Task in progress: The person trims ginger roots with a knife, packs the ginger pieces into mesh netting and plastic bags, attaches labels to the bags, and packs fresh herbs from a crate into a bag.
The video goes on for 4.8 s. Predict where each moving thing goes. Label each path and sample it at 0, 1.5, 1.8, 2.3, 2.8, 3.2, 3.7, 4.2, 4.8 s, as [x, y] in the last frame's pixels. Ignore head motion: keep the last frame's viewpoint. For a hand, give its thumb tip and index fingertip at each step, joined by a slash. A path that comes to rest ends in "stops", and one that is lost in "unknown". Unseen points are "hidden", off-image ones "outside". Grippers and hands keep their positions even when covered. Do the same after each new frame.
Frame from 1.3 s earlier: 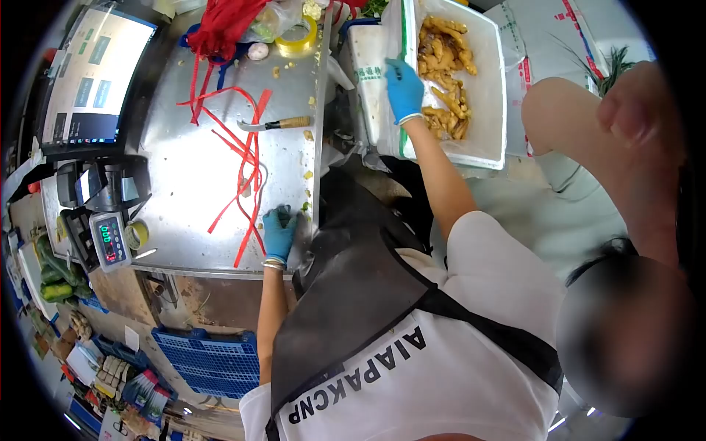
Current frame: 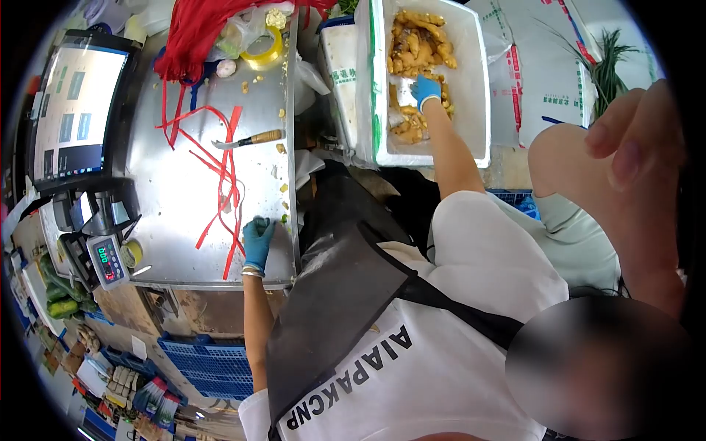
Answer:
large branched ginger root: [417, 50] [318, 93] [254, 190] [231, 221] [235, 250] [235, 257] [239, 235] [236, 236] [234, 248]
curved knife with wooden handle: [249, 140] [249, 140] [249, 140] [242, 145] [256, 204] [266, 231] [241, 208] [245, 208] [231, 194]
left hand: [272, 223]/[268, 228] [270, 194]/[270, 187] [247, 194]/[258, 177] [247, 230]/[233, 211] [236, 261]/[240, 249] [243, 275]/[261, 260] [248, 254]/[254, 247] [242, 256]/[250, 250] [240, 273]/[246, 260]
right hand: [411, 74]/[416, 82] [351, 105]/[319, 113] [289, 199]/[287, 199] [252, 151]/[250, 138] [260, 211]/[265, 201] [268, 239]/[269, 231] [244, 211]/[241, 206] [250, 208]/[249, 206] [230, 213]/[228, 204]

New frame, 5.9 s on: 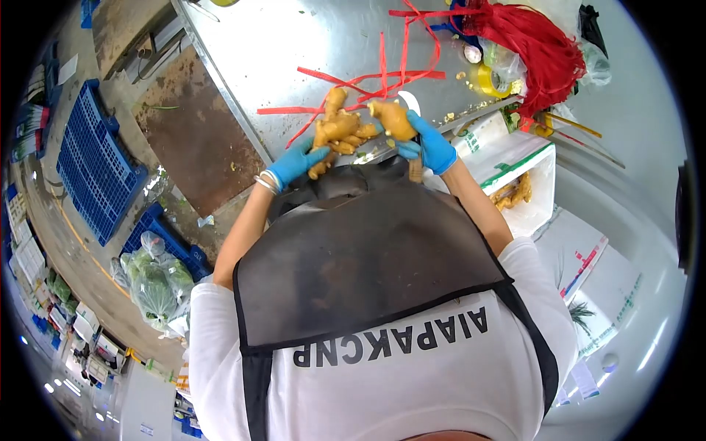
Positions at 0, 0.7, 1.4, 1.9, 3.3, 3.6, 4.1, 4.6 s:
large branched ginger root: [338, 130] [325, 130] [328, 132] [338, 137] [336, 118] [338, 107] [335, 102] [335, 120]
curved knife with wooden handle: [415, 127] [391, 109] [386, 119] [383, 126] [396, 93] [391, 110] hidden hidden
plump ginger piece: [393, 119] [209, 153] [228, 162] stops
left hand: [326, 152]/[322, 144] [218, 147]/[212, 153] [278, 143]/[275, 137] [333, 161]/[336, 146] [320, 143]/[329, 139] [322, 129]/[334, 124] [333, 130]/[340, 132] [320, 137]/[318, 138]
right hand: [410, 120]/[389, 126] [371, 111]/[372, 98] [362, 138]/[367, 121] [365, 144]/[369, 133] [392, 103]/[386, 102] [387, 119]/[386, 114] [360, 128]/[359, 123] [366, 113]/[363, 109]

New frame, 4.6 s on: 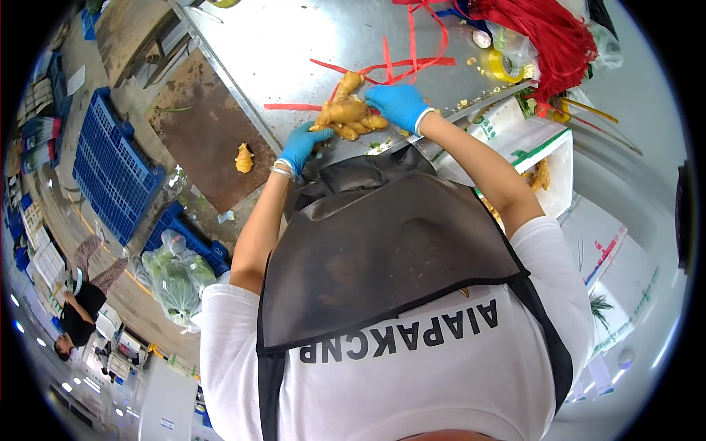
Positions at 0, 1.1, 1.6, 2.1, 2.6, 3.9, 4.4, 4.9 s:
large branched ginger root: [346, 112] [358, 137] [334, 109] [335, 102] [335, 113] [342, 111] [333, 92] [290, 23]
curved knife with wooden handle: hidden [395, 95] [377, 128] [368, 97] [405, 102] [452, 82] stops
small ginger piece: hidden hidden [350, 114] [343, 129] [224, 149] [232, 155] stops
red mesh net bag: [291, 107] [291, 107] [291, 107] [291, 107] [291, 107] [291, 107] [291, 107] [328, 116]
left hand: [331, 130]/[329, 131] [329, 143]/[332, 130] [344, 126]/[344, 95] [336, 132]/[341, 118] [228, 150]/[217, 147] [340, 145]/[322, 136] [321, 130]/[313, 111] [322, 83]/[316, 74]
right hand: [376, 104]/[373, 100] [376, 115]/[367, 111] [348, 90]/[344, 118] [381, 96]/[364, 87] [406, 110]/[405, 101] [411, 97]/[412, 78] [398, 53]/[397, 49] [414, 104]/[411, 100]

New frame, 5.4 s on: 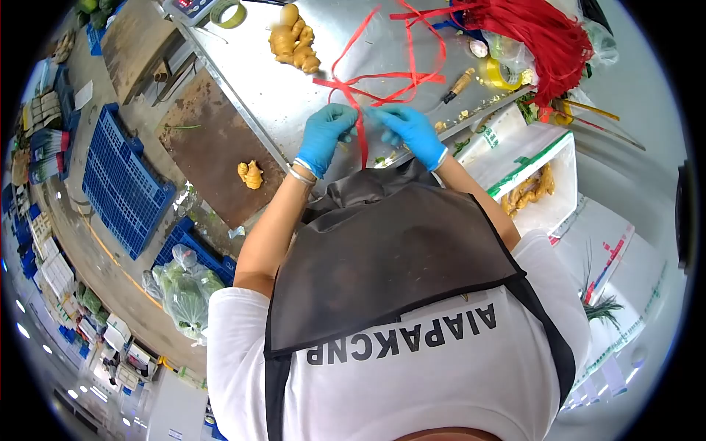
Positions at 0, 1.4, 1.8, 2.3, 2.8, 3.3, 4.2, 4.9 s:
plump ginger piece: [254, 176] [254, 176] [254, 176] [254, 176] [254, 176] [254, 176] [254, 176] [240, 211]
small ginger piece: [243, 171] [243, 171] [243, 171] [243, 171] [243, 171] [243, 171] [243, 171] [212, 196]
red mesh net bag: [360, 123] [334, 122] [345, 131] [351, 114] [367, 120] [303, 139] [249, 175] [243, 203]
left hand: [353, 112]/[356, 117] [305, 100]/[311, 114] [311, 97]/[319, 117] [324, 117]/[318, 122] [339, 133]/[347, 133] [249, 139]/[251, 132] [234, 197]/[247, 199] [216, 211]/[225, 194]
right hand: [380, 115]/[375, 117] [353, 107]/[357, 100] [344, 104]/[349, 112] [378, 77]/[365, 83] [392, 72]/[388, 68] [304, 126]/[301, 118] [236, 159]/[240, 156] [214, 202]/[223, 206]

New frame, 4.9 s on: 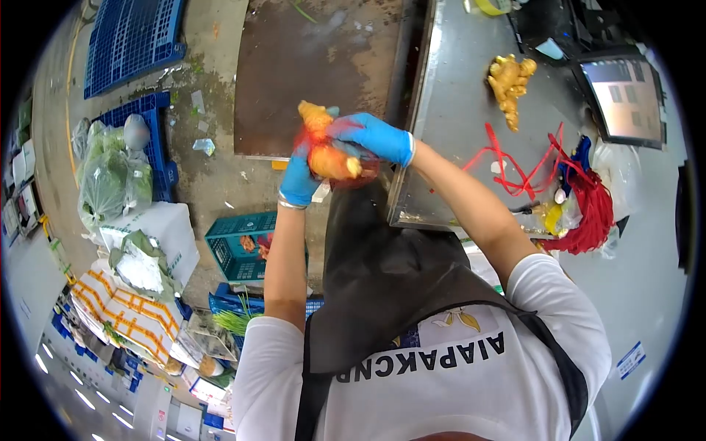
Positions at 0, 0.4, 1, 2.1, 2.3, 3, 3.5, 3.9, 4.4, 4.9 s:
plump ginger piece: [333, 163] [460, 181] [471, 179] [469, 104] [457, 124] stops
small ginger piece: [313, 115] [409, 97] [409, 97] hidden hidden hidden hidden hidden hidden hidden
red mesh net bag: [334, 154] [456, 173] [473, 159] [479, 129] [462, 153] [447, 172] stops
left hand: [304, 137]/[322, 125] [450, 148]/[457, 145] [465, 156]/[482, 158] [474, 108]/[488, 104] [461, 129]/[475, 127] [372, 129]/[384, 122] [336, 179]/[352, 174] [243, 264]/[251, 254] [178, 227]/[184, 218] [295, 236]/[312, 234]
right hand: [332, 130]/[335, 144] [494, 175]/[481, 165] [512, 112]/[510, 125] [529, 156]/[523, 148] [504, 172]/[496, 168] [520, 205]/[514, 201] [498, 231]/[500, 218] [383, 222]/[380, 204] [288, 269]/[292, 252] [422, 328]/[429, 319]

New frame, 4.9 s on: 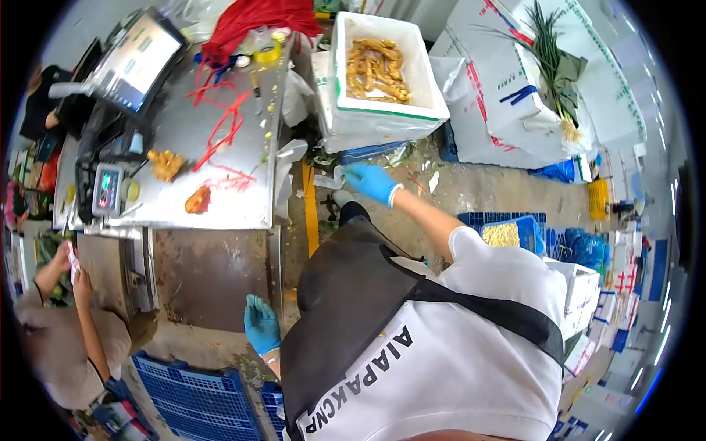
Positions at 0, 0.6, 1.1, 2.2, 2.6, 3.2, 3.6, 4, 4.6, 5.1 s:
curved knife with wooden handle: [257, 92] [257, 92] [257, 92] [251, 115] [288, 147] [280, 123] [259, 130] [259, 130] hidden hidden
red mesh net bag: [224, 186] [224, 186] [224, 186] [224, 186] [224, 186] [224, 186] [224, 186] [224, 186] [224, 186] [234, 197]
long thin ginger piece: hidden [384, 85] [349, 67] [215, 202] [267, 152] [193, 263] [223, 281] [221, 286] [201, 283] [201, 283]
left hand: [247, 309]/[249, 297] [304, 153]/[310, 147] [332, 86]/[332, 85] [217, 195]/[224, 190] [277, 155]/[285, 157] [191, 257]/[192, 260] [227, 280]/[226, 284] [226, 283]/[227, 301] [200, 220]/[183, 240] [204, 217]/[209, 214]
right hand: [348, 178]/[345, 169] [387, 93]/[391, 87] [354, 66]/[345, 77] [247, 119]/[238, 115] [288, 144]/[282, 141] [276, 130]/[269, 119] [258, 136]/[245, 126] [259, 136]/[247, 124] [203, 164]/[189, 152] [160, 258]/[166, 255]

